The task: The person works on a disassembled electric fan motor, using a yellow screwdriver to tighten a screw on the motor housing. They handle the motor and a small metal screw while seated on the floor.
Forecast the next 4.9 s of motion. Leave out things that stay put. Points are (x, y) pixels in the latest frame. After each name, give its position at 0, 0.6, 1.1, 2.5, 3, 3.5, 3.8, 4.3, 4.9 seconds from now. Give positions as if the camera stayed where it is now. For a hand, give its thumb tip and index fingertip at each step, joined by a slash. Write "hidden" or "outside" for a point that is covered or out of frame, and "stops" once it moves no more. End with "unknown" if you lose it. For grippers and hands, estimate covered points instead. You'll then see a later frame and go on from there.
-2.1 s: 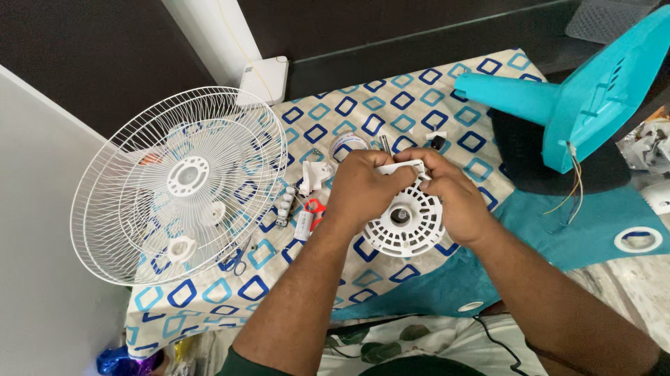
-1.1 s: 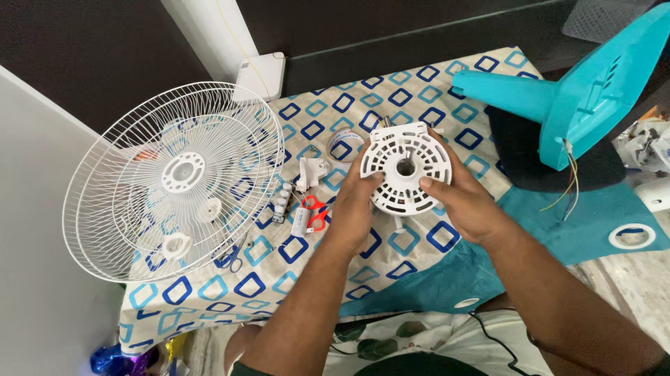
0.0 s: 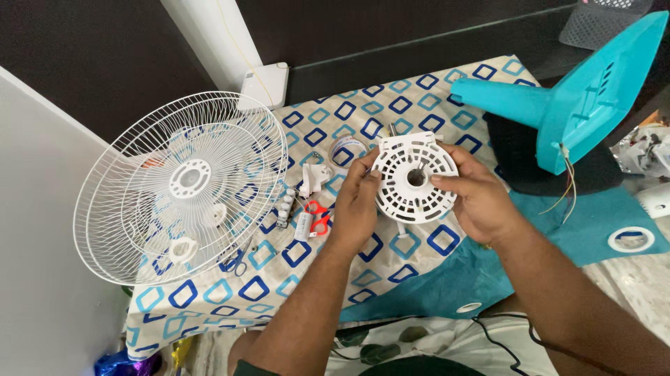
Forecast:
white fan motor housing: (414, 181) (416, 183) (410, 175) (423, 218) (370, 207) (370, 205) (379, 194) (419, 185) (417, 171)
left hand: (375, 174)/(383, 153) (385, 165)/(388, 156) (379, 190)/(378, 146) (402, 181)/(401, 170) (321, 192)/(335, 198) (336, 223)/(341, 197) (366, 197)/(372, 193) (415, 171)/(414, 157) (414, 230)/(373, 168)
right hand: (436, 178)/(427, 148) (441, 159)/(436, 161) (436, 193)/(430, 152) (441, 180)/(429, 171) (407, 195)/(399, 194) (417, 186)/(406, 190) (412, 206)/(433, 154) (402, 219)/(432, 154) (406, 210)/(468, 142)

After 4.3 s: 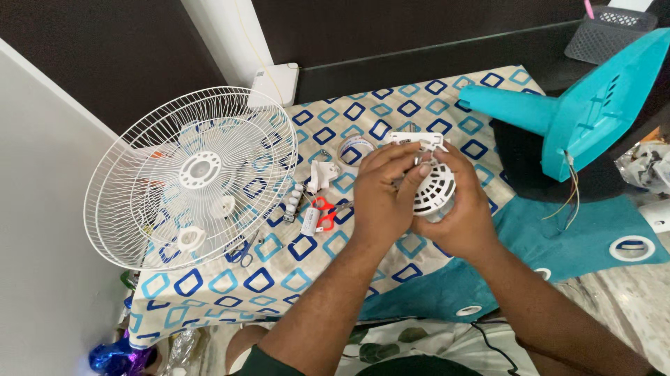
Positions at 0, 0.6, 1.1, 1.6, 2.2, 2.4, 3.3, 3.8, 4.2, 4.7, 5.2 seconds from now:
white fan motor housing: (427, 183) (424, 170) (417, 168) stops
small white capacitor: (310, 220) (310, 220) (310, 220) (310, 220) (340, 206) (341, 201) hidden hidden hidden (358, 210) (358, 210)
white plastic bracket: (322, 174) (322, 174) (322, 174) (322, 174) (322, 174) (322, 174) (322, 174) (314, 174) (322, 191) stops
left hand: (424, 169)/(423, 156) (419, 228)/(382, 166) (411, 246)/(383, 184) (324, 270)/(322, 259) (299, 278)/(285, 256) (300, 275)/(286, 256) (335, 250)/(305, 215) (336, 253)/(311, 221) (338, 247)/(310, 212) (337, 229)/(317, 201) (332, 232)/(322, 207)
right hand: (408, 216)/(440, 153) (412, 208)/(475, 145) (415, 205)/(495, 153) (336, 262)/(327, 236) (346, 223)/(345, 219) (349, 216)/(346, 212) (333, 228)/(333, 205) (319, 214)/(310, 180) (315, 190)/(319, 183) (332, 166)/(313, 149) (330, 162)/(324, 162)

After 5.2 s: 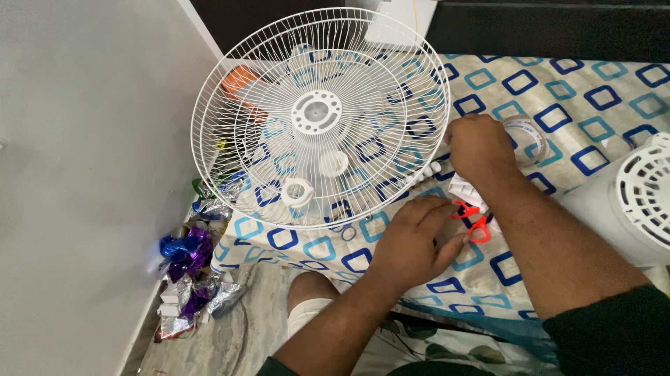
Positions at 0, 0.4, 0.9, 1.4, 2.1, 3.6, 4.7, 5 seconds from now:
bunch of small metal screws: hidden (458, 156) (453, 259) (437, 261) (421, 261) hidden (603, 321) (626, 322)
left hand: (461, 241)/(454, 206) (400, 192)/(450, 183) (400, 211)/(485, 201) (382, 218)/(460, 201) (367, 216)/(442, 201) (483, 229)/(516, 243) (664, 336)/(661, 314) (627, 349)/(635, 330)
right hand: (461, 142)/(452, 139) (457, 159)/(459, 154) (468, 267)/(460, 254) (499, 190)/(496, 176) (478, 157)/(468, 154) outside outside/(596, 282) outside/(607, 275)

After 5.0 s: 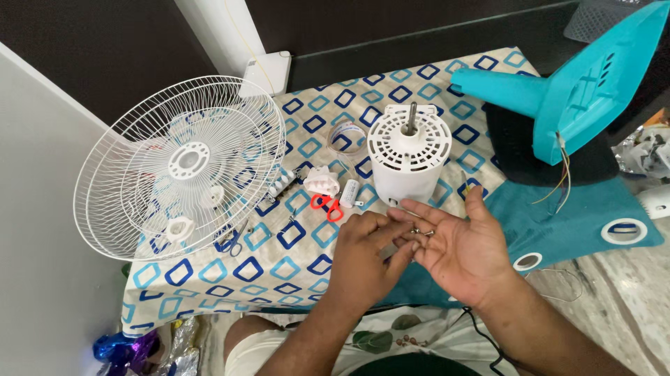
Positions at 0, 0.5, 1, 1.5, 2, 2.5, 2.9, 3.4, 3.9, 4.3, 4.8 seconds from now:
white fan motor housing: (408, 154) (408, 154) (408, 154) (408, 154) (415, 158) (415, 144) (413, 153) (412, 160) (415, 164) (419, 163) (422, 161)
bunch of small metal screws: (421, 232) (410, 240) hidden hidden hidden hidden hidden hidden hidden hidden hidden
small metal screw: hidden hidden (392, 219) (427, 199) (443, 167) (425, 171) (422, 179) (416, 193) (421, 198) (425, 197) (425, 194)
left hand: (412, 247)/(410, 231) (398, 231)/(395, 226) (385, 216)/(396, 228) (388, 165)/(382, 158) (417, 125)/(420, 123) (411, 124)/(413, 128) (413, 141)/(411, 141) (420, 160)/(419, 160) (424, 161)/(425, 162) (428, 158)/(429, 160) (431, 152)/(432, 157)
right hand: (480, 185)/(402, 205) (440, 190)/(391, 209) (398, 230)/(387, 216) (437, 199)/(428, 199) (446, 171)/(439, 176) (428, 177)/(429, 173) (426, 183)/(427, 178) (420, 198)/(427, 190) (425, 202)/(430, 195) stops

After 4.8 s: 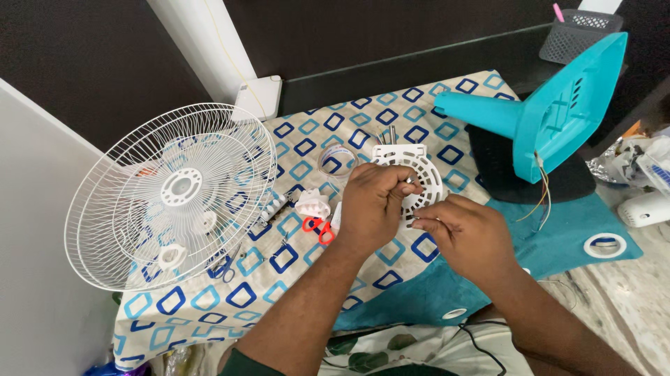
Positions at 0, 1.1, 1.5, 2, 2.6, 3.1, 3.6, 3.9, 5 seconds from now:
right hand: (415, 225)/(418, 215) (411, 220)/(411, 212) (410, 224)/(408, 216) (412, 231)/(407, 223) (406, 220)/(409, 211) (420, 209)/(414, 211) (421, 210)/(415, 213) (420, 210)/(414, 212) (415, 207)/(409, 204)

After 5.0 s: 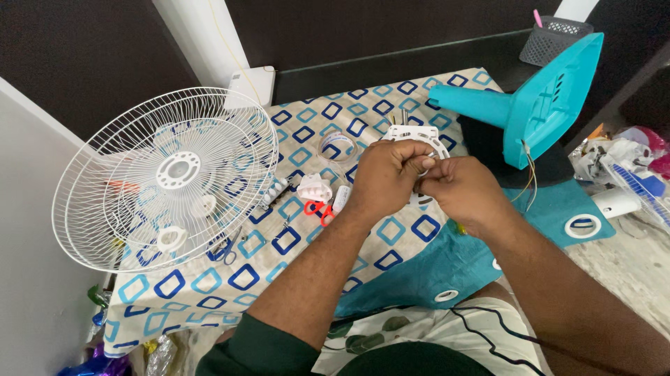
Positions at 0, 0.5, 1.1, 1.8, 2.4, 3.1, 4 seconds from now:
left hand: (433, 158)/(435, 158) (430, 155)/(432, 156) (434, 153)/(435, 154) (432, 151)/(437, 153) (432, 151)/(437, 155) (429, 152)/(434, 151) (415, 136)/(421, 144)
right hand: (420, 188)/(413, 186) (419, 187)/(412, 185) (430, 190)/(421, 186) (428, 190)/(421, 186) (426, 194)/(421, 185) (436, 197)/(445, 192) (401, 232)/(414, 211)

